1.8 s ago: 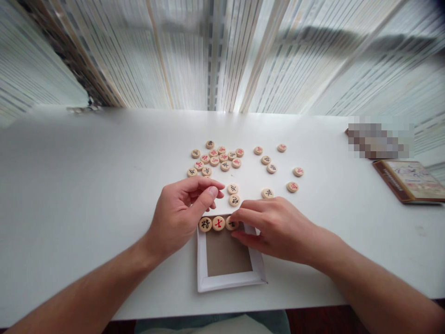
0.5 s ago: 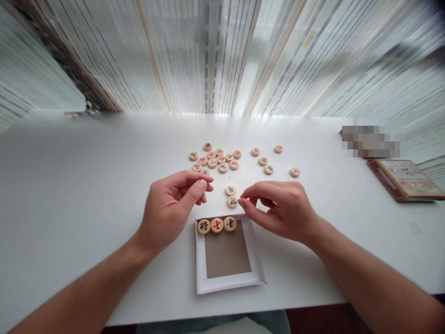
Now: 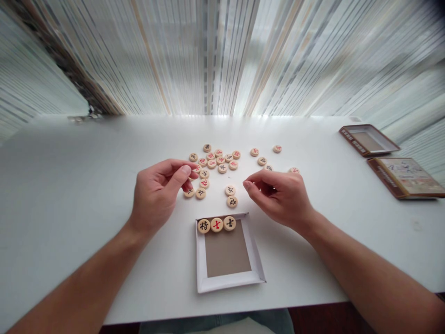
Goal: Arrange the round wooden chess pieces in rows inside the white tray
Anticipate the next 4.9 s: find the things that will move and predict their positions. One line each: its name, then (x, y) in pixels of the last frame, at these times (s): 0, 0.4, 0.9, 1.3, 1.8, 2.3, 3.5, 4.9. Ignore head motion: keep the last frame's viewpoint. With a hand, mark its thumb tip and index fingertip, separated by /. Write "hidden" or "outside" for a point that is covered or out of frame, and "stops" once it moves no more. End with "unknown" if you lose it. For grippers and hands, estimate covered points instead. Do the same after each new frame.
round wooden chess piece with red 相 character: (210, 156) (210, 156) (210, 156) (210, 156) (210, 156) (210, 156) (210, 156) (233, 175)
left hand: (191, 167)/(196, 169) (194, 170)/(199, 172) (205, 178)/(206, 177) (202, 178)/(203, 178) (199, 176)/(203, 174) (195, 175)/(200, 174) (197, 177)/(202, 174) (201, 180)/(206, 180)
right hand: (248, 184)/(248, 192) (246, 186)/(246, 195) (239, 196)/(238, 202) (243, 201)/(232, 203) (239, 206)/(235, 212) (249, 194)/(237, 196) (243, 178)/(237, 181) (232, 175)/(235, 175)

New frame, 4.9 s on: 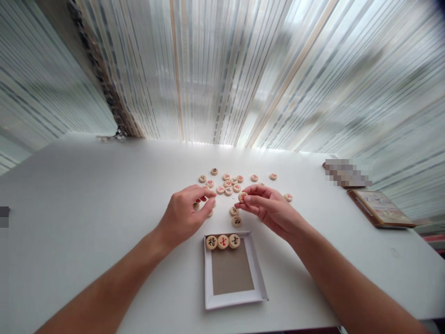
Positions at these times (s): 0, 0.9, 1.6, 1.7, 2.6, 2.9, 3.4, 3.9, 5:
round wooden chess piece with red 相 character: (243, 197) (238, 216) (238, 216) (237, 217) (240, 222) (241, 223) (241, 220) (241, 223) (239, 216)
left hand: (213, 199)/(217, 199) (235, 220)/(239, 221) (234, 221)/(242, 214) (234, 220)/(242, 212) (238, 231)/(244, 224) (236, 230)/(245, 218) (238, 230)/(247, 214) (239, 232)/(246, 217) (231, 223)/(238, 213)
right hand: (241, 197)/(242, 196) (235, 224)/(237, 217) (238, 215)/(232, 214) (238, 214)/(230, 210) (237, 227)/(235, 227) (235, 231)/(236, 227) (240, 227)/(232, 221) (239, 229)/(235, 225) (237, 231)/(239, 216)

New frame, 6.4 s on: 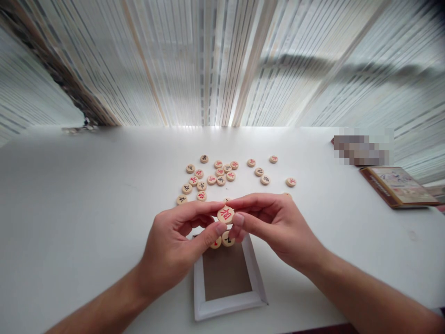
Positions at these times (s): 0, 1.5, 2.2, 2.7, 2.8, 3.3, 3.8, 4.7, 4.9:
round wooden chess piece with red 相 character: (226, 215) (224, 215) (228, 220) (231, 226) (232, 226) (233, 229) (233, 229) (229, 216) (229, 215)
left hand: (227, 224)/(227, 206) (223, 223)/(228, 203) (225, 230)/(230, 208) (227, 233)/(237, 218) (228, 235)/(238, 219) (231, 239)/(241, 224) (231, 239)/(242, 224) (224, 224)/(234, 210) (220, 221)/(230, 208)
right hand: (228, 227)/(222, 201) (227, 227)/(220, 205) (227, 219)/(233, 235) (220, 241)/(233, 235) (220, 240)/(234, 236) (221, 245)/(236, 237) (223, 238)/(237, 238) (226, 227)/(221, 219) (228, 235)/(225, 221)

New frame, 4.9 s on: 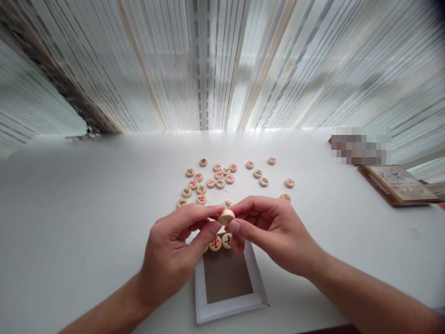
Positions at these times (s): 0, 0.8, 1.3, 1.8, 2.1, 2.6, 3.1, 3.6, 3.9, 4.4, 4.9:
round wooden chess piece with red 相 character: (227, 217) (225, 223) (226, 220) (225, 219) (226, 222) (233, 214) (247, 240) (244, 242) (243, 240) (241, 239) (240, 236)
left hand: (219, 223)/(228, 210) (226, 232)/(226, 214) (222, 224)/(235, 216) (224, 223)/(229, 220) (229, 221)/(225, 222) (208, 205)/(210, 215) (207, 205)/(212, 214) (210, 207)/(215, 218) (210, 208)/(215, 219) stops
right hand: (225, 236)/(223, 223) (221, 234)/(230, 233) (225, 229)/(223, 216) (227, 223)/(223, 218) (228, 228)/(225, 218) (235, 221)/(231, 215) (248, 246)/(249, 244) (248, 248)/(247, 251) (245, 245)/(245, 246) (246, 243)/(244, 242) (249, 243)/(244, 240)

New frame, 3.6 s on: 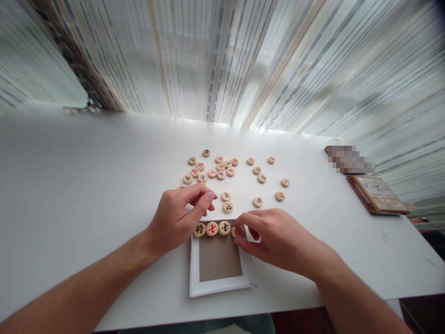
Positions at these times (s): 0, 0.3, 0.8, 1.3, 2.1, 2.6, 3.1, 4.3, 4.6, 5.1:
round wooden chess piece with red 相 character: (234, 161) (234, 161) (234, 161) (234, 161) (234, 161) (234, 161) (234, 161) (238, 163) (237, 172) (225, 200)
left hand: (212, 194)/(215, 205) (212, 195)/(215, 205) (213, 196)/(217, 206) (214, 197)/(217, 207) (214, 198)/(217, 208) (213, 197)/(217, 207) (199, 178)/(202, 187) (200, 182)/(202, 191) (204, 182)/(204, 191) (226, 206)/(226, 203)
right hand: (242, 237)/(240, 239) (239, 233)/(238, 235) (239, 232)/(238, 231) (242, 232)/(238, 230) (244, 224)/(243, 223) (242, 216)/(237, 221) (245, 219)/(241, 227) (239, 167)/(232, 165) (229, 174)/(231, 175) (222, 207)/(222, 195)

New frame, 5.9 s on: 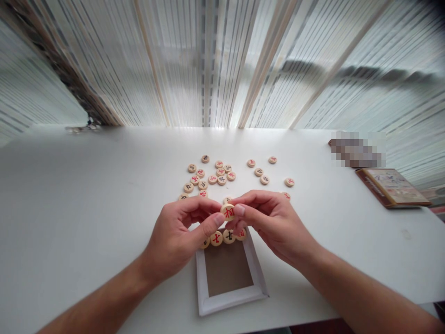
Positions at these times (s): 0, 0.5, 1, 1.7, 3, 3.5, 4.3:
round wooden chess piece with red 相 character: (228, 212) (228, 214) (229, 211) (232, 215) (235, 223) stops
left hand: (226, 216)/(227, 214) (225, 219)/(230, 213) (230, 218)/(234, 201) (232, 226)/(238, 207) (232, 235)/(245, 217) (231, 235)/(238, 212) (231, 235)/(239, 214)
right hand: (231, 211)/(228, 209) (225, 223)/(230, 212) (231, 207)/(223, 199) (225, 235)/(219, 211) (226, 239)/(232, 227) (230, 236)/(227, 223) (227, 236)/(228, 225)

